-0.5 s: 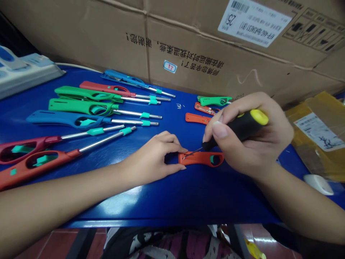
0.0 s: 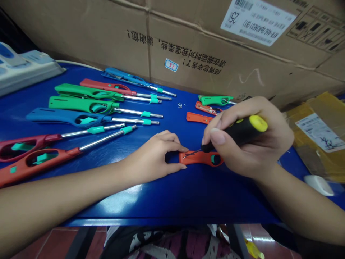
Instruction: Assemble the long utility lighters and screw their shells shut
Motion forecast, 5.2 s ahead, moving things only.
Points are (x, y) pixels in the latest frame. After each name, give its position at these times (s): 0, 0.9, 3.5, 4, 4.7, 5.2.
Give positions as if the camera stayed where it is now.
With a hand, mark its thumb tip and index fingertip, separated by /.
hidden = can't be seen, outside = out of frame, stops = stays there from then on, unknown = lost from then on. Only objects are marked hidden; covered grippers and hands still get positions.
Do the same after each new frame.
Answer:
black and yellow screwdriver: (232, 135) (225, 134) (217, 142) (221, 137) (227, 130) (215, 137)
assembled orange utility lighter: (208, 158) (207, 158) (216, 152) (216, 153) (207, 159) (207, 158)
right hand: (205, 132)/(221, 136) (197, 131)/(215, 130) (199, 146)/(205, 136) (208, 146)/(209, 135) (215, 130)/(218, 136) (219, 134)/(198, 132)

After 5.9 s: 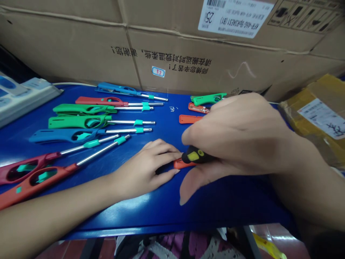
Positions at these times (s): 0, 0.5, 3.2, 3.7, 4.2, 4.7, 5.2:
black and yellow screwdriver: (194, 155) (192, 142) hidden (190, 146) (190, 153) (194, 139) (192, 143)
assembled orange utility lighter: (184, 164) (197, 160) (204, 156) (205, 154) (206, 157) (208, 152) (207, 153)
left hand: (177, 170)/(186, 159) (177, 169)/(183, 163) (181, 168)/(182, 162) (181, 167)/(183, 162) (184, 168)/(180, 166) (182, 168)/(183, 162) (181, 168)/(183, 161)
right hand: (172, 180)/(190, 147) (190, 145)/(181, 145) unknown

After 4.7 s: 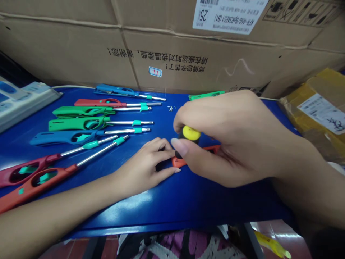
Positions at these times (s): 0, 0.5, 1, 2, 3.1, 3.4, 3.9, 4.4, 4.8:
black and yellow screwdriver: (188, 137) (186, 141) (189, 148) (203, 135) (185, 135) stops
assembled orange utility lighter: (206, 150) (204, 151) (177, 165) (200, 157) (187, 145) (182, 149) (183, 156) (183, 156) (183, 153)
left hand: (180, 166)/(181, 161) (180, 167)/(181, 160) (181, 167)/(180, 163) (173, 169)/(180, 158) (168, 151)/(169, 152) (173, 160)/(172, 159) (176, 166)/(173, 170) (174, 167)/(177, 166) (171, 162)/(178, 149)
right hand: (168, 144)/(190, 144) (174, 148)/(180, 147) (163, 155)/(197, 150) (199, 120)/(206, 135) (220, 145)/(216, 146) (212, 146)/(208, 147) (199, 159)/(196, 156) (201, 156)/(198, 152) (201, 151)/(198, 144)

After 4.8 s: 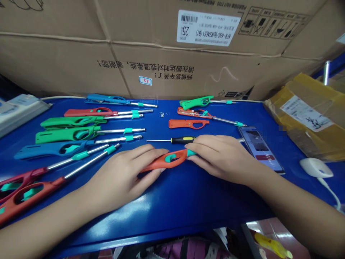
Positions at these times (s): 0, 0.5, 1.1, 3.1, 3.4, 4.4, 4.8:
assembled orange utility lighter: (171, 159) (172, 157) (172, 159) (195, 99) (203, 101) stops
orange lighter cover shell half: (188, 124) (188, 124) (188, 124) (188, 124) (191, 126) (191, 117) (189, 110)
left hand: (161, 169)/(168, 156) (167, 168)/(170, 155) (165, 165)/(161, 166) (189, 113)/(190, 104) (182, 128)/(185, 119) unknown
right hand: (190, 156)/(188, 149) (188, 153)/(186, 154) (183, 157)/(187, 159) (198, 105)/(198, 97) (201, 131)/(197, 121) (197, 123)/(196, 115) unknown

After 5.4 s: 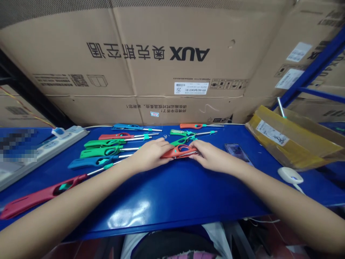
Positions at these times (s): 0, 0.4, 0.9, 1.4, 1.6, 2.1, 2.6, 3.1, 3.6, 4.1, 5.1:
orange lighter cover shell half: (178, 151) (181, 154) (167, 183) (164, 206) (159, 197) (170, 160) stops
orange lighter base shell half: (181, 155) (183, 158) (163, 180) (162, 193) (163, 190) (172, 186) (173, 180) (175, 179) (174, 179) (172, 181) (175, 185)
metal nozzle tube with wires and teal collar: hidden hidden hidden (212, 162) (215, 161) (212, 161) (208, 174) (207, 176) (207, 176) (206, 176) (201, 175)
clear lighter fuel tank: hidden hidden hidden hidden hidden (169, 187) (167, 182) (169, 180) (168, 182) (166, 173) (167, 171)
left hand: (173, 157)/(173, 150) (175, 159)/(176, 150) (176, 145)/(177, 139) unknown
right hand: (190, 155)/(190, 151) (192, 160)/(194, 160) (192, 179)/(192, 177) (179, 189)/(172, 184) (177, 184)/(174, 181) (180, 179)/(183, 176) (180, 182)/(185, 182) (180, 180)/(184, 185) (182, 180)/(184, 186) (182, 180)/(182, 177) (187, 169)/(188, 172)

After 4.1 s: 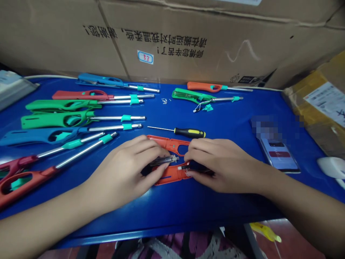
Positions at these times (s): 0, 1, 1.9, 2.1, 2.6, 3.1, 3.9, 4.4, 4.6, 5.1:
orange lighter base shell half: (174, 174) (178, 182) (178, 182) (178, 182) (178, 182) (178, 182) (182, 176) (180, 172) (177, 167) (175, 164)
metal nozzle tube with wires and teal collar: (224, 165) (216, 163) (206, 160) (204, 160) (206, 161) (196, 159) (218, 153) (212, 159) (210, 158) (209, 155)
clear lighter fuel tank: (163, 161) (166, 159) (170, 160) (171, 162) (170, 161) (159, 159) (165, 154) (166, 153) (166, 151) (164, 150)
left hand: (166, 164)/(170, 158) (166, 169)/(164, 161) (162, 161)/(165, 159) (165, 165)/(167, 162) (165, 165)/(167, 161) (155, 162)/(159, 157) (168, 179)/(167, 173) (170, 179)/(168, 168) (166, 173)/(164, 165) (166, 169)/(164, 161)
right hand: (188, 171)/(188, 165) (197, 156)/(197, 159) (189, 165)/(191, 155) (189, 165)/(190, 157) (192, 161)/(189, 157) (196, 156)/(194, 154) (219, 157)/(218, 156) (214, 159)/(216, 161) (211, 157)/(212, 158) (211, 156)/(211, 158)

